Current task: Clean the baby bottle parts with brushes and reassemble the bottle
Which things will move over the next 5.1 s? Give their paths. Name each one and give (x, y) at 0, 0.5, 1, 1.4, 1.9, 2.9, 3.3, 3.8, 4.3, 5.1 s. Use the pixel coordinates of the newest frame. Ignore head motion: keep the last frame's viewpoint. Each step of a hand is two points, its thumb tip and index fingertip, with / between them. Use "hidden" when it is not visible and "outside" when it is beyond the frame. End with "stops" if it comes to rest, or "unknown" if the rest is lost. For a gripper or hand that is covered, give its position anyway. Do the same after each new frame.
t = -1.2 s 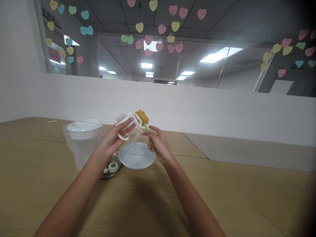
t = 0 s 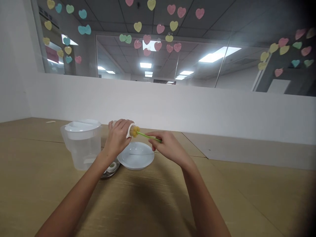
baby bottle with white handles: (123, 129) (118, 126) (121, 126) (124, 126) (122, 124) (147, 151) (166, 173) (165, 177) (164, 177) (163, 179)
yellow sponge brush with green handle: (142, 134) (130, 127) (139, 126) (151, 125) (168, 125) (172, 122) (169, 123) (166, 124) stops
left hand: (128, 134)/(135, 124) (124, 130)/(129, 120) (126, 130)/(129, 120) (131, 130)/(135, 120) (126, 129)/(132, 118) (156, 160)/(155, 149) (174, 182)/(168, 167) (172, 185)/(168, 178) (168, 188)/(166, 160) unknown
right hand: (152, 139)/(144, 137) (151, 134)/(147, 136) (162, 121)/(159, 120) (180, 116)/(178, 114) (199, 115)/(197, 112) (202, 116)/(200, 113) (199, 116)/(197, 112) (195, 116)/(194, 113) (196, 116)/(194, 113) (190, 118)/(187, 116)

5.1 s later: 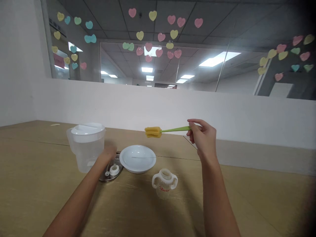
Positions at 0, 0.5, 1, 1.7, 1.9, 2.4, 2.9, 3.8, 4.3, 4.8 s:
yellow sponge brush with green handle: (167, 130) (163, 138) (166, 159) (165, 163) stops
clear straw with disc and white weight: (108, 168) (108, 167) (108, 160) (139, 143) (143, 144) (141, 143) (139, 143) (134, 140) (135, 139) (131, 138)
thin wire straw brush: (143, 157) (143, 157) (143, 157) (143, 157) (146, 158) (146, 155) (161, 125) hidden hidden hidden
right hand: (190, 122)/(187, 121) (179, 133)/(175, 133) (175, 164)/(177, 166) (158, 151)/(159, 153) (155, 158)/(154, 158) (154, 158)/(152, 158) (176, 135)/(172, 129) outside unknown

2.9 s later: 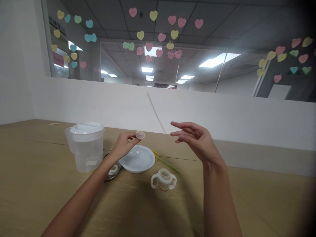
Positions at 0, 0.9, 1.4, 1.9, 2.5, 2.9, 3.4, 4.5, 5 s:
clear straw with disc and white weight: (139, 142) (132, 143) (135, 139) (131, 137) (125, 134) (130, 137) (130, 138) (130, 139) (132, 138)
thin wire straw brush: (161, 124) hidden hidden hidden (155, 128) (158, 130) (152, 132) (145, 134) (148, 136)
left hand: (141, 138)/(142, 138) (138, 130)/(138, 128) (138, 131)/(138, 129) (138, 133)/(138, 132) (137, 133)/(138, 133) (138, 136)/(140, 135) (138, 136)/(140, 135) (141, 136)/(144, 137) (144, 138)/(146, 140)
right hand: (175, 135)/(171, 129) outside unknown

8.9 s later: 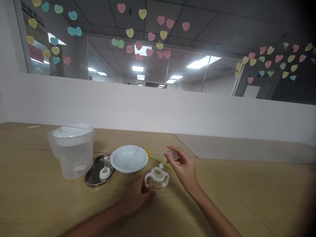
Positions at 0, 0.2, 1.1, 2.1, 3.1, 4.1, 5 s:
baby bottle with white handles: (157, 180) (156, 180) (146, 184) (133, 186) (132, 188) (130, 184) (133, 186)
clear straw with disc and white weight: (168, 157) (168, 159) (149, 176) (133, 178) (132, 179) (131, 176) hidden
white collar ring with nipple: (105, 172) (105, 172) (105, 172) (102, 171) outside (135, 194) (133, 175)
left hand: (157, 193)/(154, 171) (155, 191)/(154, 171) (147, 192)/(148, 181) (105, 167)/(107, 163) outside/(140, 230) (128, 194)/(124, 169) (130, 194)/(129, 170)
right hand: (166, 154)/(166, 149) (168, 154)/(168, 149) (149, 173)/(145, 167) (134, 194)/(139, 171) (135, 236)/(132, 216) (136, 205)/(140, 196) (136, 176)/(139, 172)

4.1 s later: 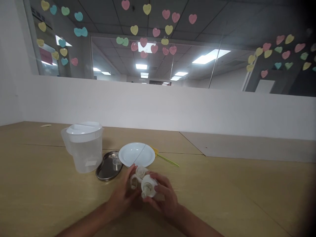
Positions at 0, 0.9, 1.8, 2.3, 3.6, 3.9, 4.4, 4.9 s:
white collar ring with nipple: (149, 187) (144, 171) (142, 172) (141, 170) (143, 174) stops
left hand: (138, 189)/(134, 165) (140, 189)/(138, 166) (138, 188)/(134, 164) (138, 189)/(136, 165) (140, 191)/(140, 167) (140, 191)/(133, 163) (140, 192)/(133, 164) (119, 162)/(120, 155)
right hand: (147, 199)/(152, 191) (146, 172)/(148, 168) (149, 183)/(146, 173) (143, 206)/(135, 199) (145, 178)/(147, 164) (143, 180)/(148, 166) (143, 181)/(148, 168) (142, 185)/(143, 171)

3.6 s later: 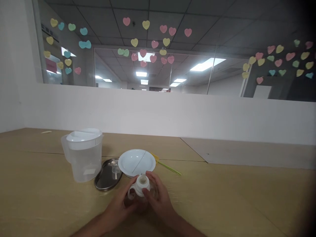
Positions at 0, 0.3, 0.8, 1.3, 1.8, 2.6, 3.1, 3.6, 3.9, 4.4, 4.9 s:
clear plastic bottle cap: (116, 172) (116, 172) (116, 172) (114, 171) (113, 171) (133, 171) (141, 175) (141, 178) stops
left hand: (139, 202)/(139, 176) (140, 202)/(132, 171) (140, 204)/(132, 172) (117, 171)/(118, 162) (116, 170)/(116, 164) (129, 179)/(130, 169) (136, 184)/(134, 166) (136, 191)/(135, 172) (137, 189)/(136, 172) (138, 189)/(138, 174) (138, 190)/(137, 175)
right hand: (145, 188)/(147, 173) (143, 190)/(148, 175) (143, 190)/(148, 176) (141, 196)/(142, 179) (140, 195)/(142, 181) (140, 196)/(142, 182) (140, 196)/(141, 183) (146, 192)/(147, 174) (144, 189)/(146, 175) (144, 189)/(145, 176) (144, 190)/(144, 177)

